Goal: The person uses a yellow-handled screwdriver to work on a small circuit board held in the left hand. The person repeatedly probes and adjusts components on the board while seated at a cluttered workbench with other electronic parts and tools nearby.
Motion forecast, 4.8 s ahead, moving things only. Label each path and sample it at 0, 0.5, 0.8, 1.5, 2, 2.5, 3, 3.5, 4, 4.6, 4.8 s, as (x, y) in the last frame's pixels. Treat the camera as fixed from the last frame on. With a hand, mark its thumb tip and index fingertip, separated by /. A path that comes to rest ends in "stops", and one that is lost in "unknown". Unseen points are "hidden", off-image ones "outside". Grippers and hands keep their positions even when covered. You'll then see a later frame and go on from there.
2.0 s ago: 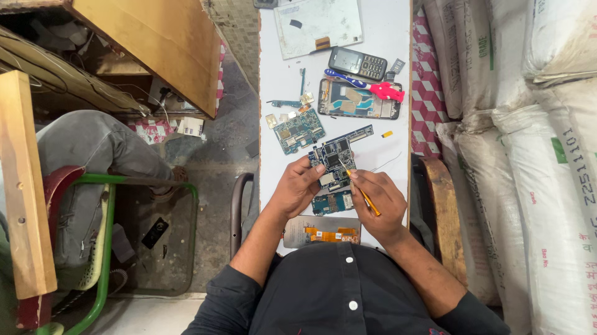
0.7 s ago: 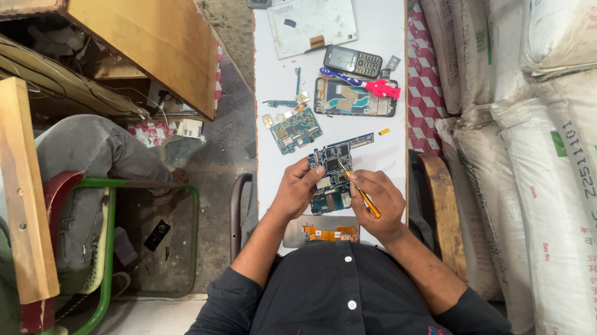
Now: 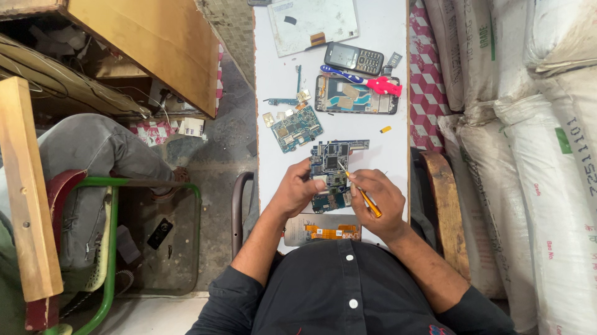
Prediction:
left hand: (323, 183)/(335, 164) (333, 200)/(336, 144) (329, 201)/(335, 148) (280, 165)/(334, 140) (274, 160)/(314, 121) (283, 177)/(318, 123) (277, 165)/(318, 123) (276, 164)/(318, 123) (280, 164)/(317, 123) stops

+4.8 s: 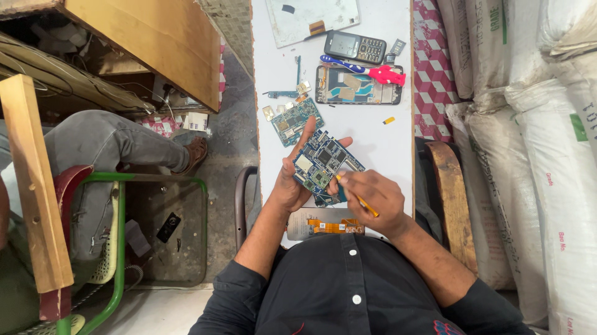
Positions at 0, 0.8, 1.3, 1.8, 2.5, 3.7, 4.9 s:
dark blue circuit board: (323, 162) (328, 170) (327, 170) (329, 169) (330, 171) (330, 174) (322, 176)
yellow-handled screwdriver: (356, 196) (362, 193) (361, 193) (368, 189) (361, 201) (360, 204) (352, 209)
left hand: (278, 161)/(312, 116) (298, 178)/(329, 129) (298, 179)/(329, 130) (310, 187)/(325, 129) (317, 194)/(335, 138) (309, 195)/(340, 143) (298, 196)/(335, 144)
right hand: (349, 187)/(345, 178) (351, 185)/(349, 177) (350, 185)/(348, 176) (355, 182)/(356, 172) (349, 191)/(349, 182) (347, 191)/(347, 184) (339, 193)/(337, 189)

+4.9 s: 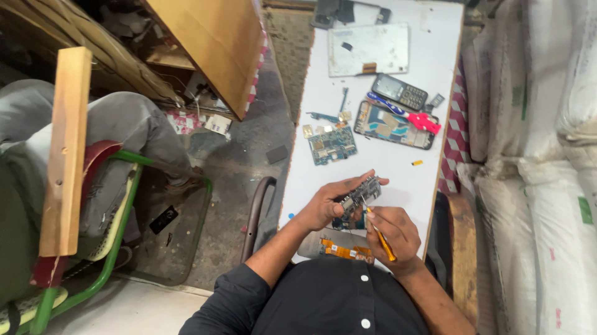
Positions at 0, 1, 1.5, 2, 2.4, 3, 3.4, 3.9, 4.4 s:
dark blue circuit board: (359, 198) (350, 207) (351, 205) (350, 207) (351, 206) (353, 197) (358, 194) stops
yellow-handled screwdriver: (380, 235) (381, 240) (382, 239) (387, 231) (402, 237) (406, 232) (413, 233) (453, 208) (447, 206)
left hand: (338, 210)/(374, 172) (330, 214)/(373, 176) (329, 209)/(372, 175) (329, 208)/(372, 174) (328, 206)/(372, 175) (333, 192)/(367, 173) (335, 191)/(368, 174) stops
right hand: (369, 218)/(371, 213) (370, 227)/(371, 219) (370, 225)/(372, 217) (375, 219)/(379, 210) (394, 220)/(392, 201) (395, 214)/(390, 197) (403, 215)/(397, 199) (448, 190)/(450, 169) (440, 193)/(437, 170)

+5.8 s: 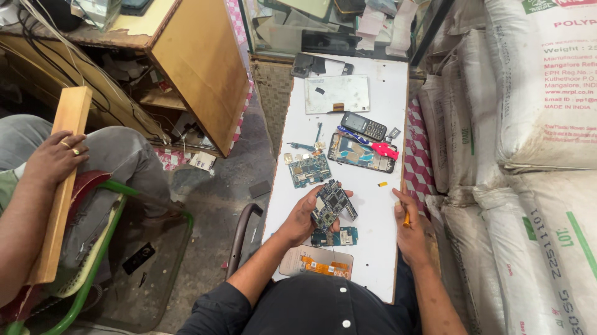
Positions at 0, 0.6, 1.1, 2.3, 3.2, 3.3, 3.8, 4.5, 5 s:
yellow-handled screwdriver: (407, 216) (405, 216) (403, 217) (396, 217) (366, 228) (367, 227) (365, 227) (367, 228) (376, 225)
right hand: (396, 205)/(392, 191) (394, 204)/(395, 190) (393, 205)/(390, 193) (412, 220)/(390, 192) (353, 221)/(355, 213) (355, 221)/(355, 212) (353, 221)/(353, 213) (356, 220)/(356, 213) (367, 216)/(366, 211)

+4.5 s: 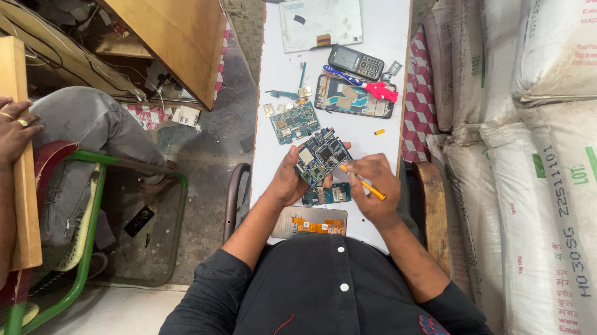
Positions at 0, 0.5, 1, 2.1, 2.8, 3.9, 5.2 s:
right hand: (350, 175)/(349, 167) (362, 169)/(361, 164) (356, 174)/(357, 168) stops

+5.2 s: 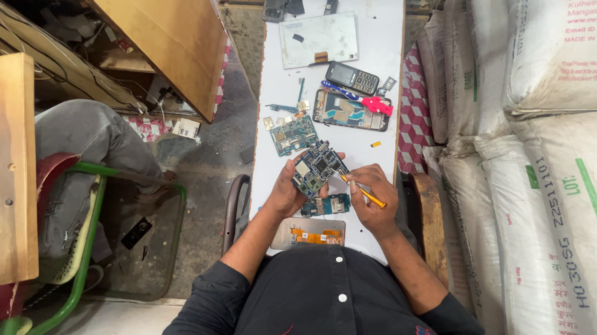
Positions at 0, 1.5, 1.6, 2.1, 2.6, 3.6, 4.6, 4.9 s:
yellow-handled screwdriver: (362, 191) (362, 192) (362, 191) (362, 191) (363, 191) (369, 185) (372, 185) (374, 184)
right hand: (350, 185)/(351, 180) (350, 186)/(350, 179) (351, 185)/(350, 179) (349, 184)/(350, 179) (350, 184)/(349, 178) (358, 179)/(358, 173) (361, 176)/(359, 172) (363, 177)/(360, 172)

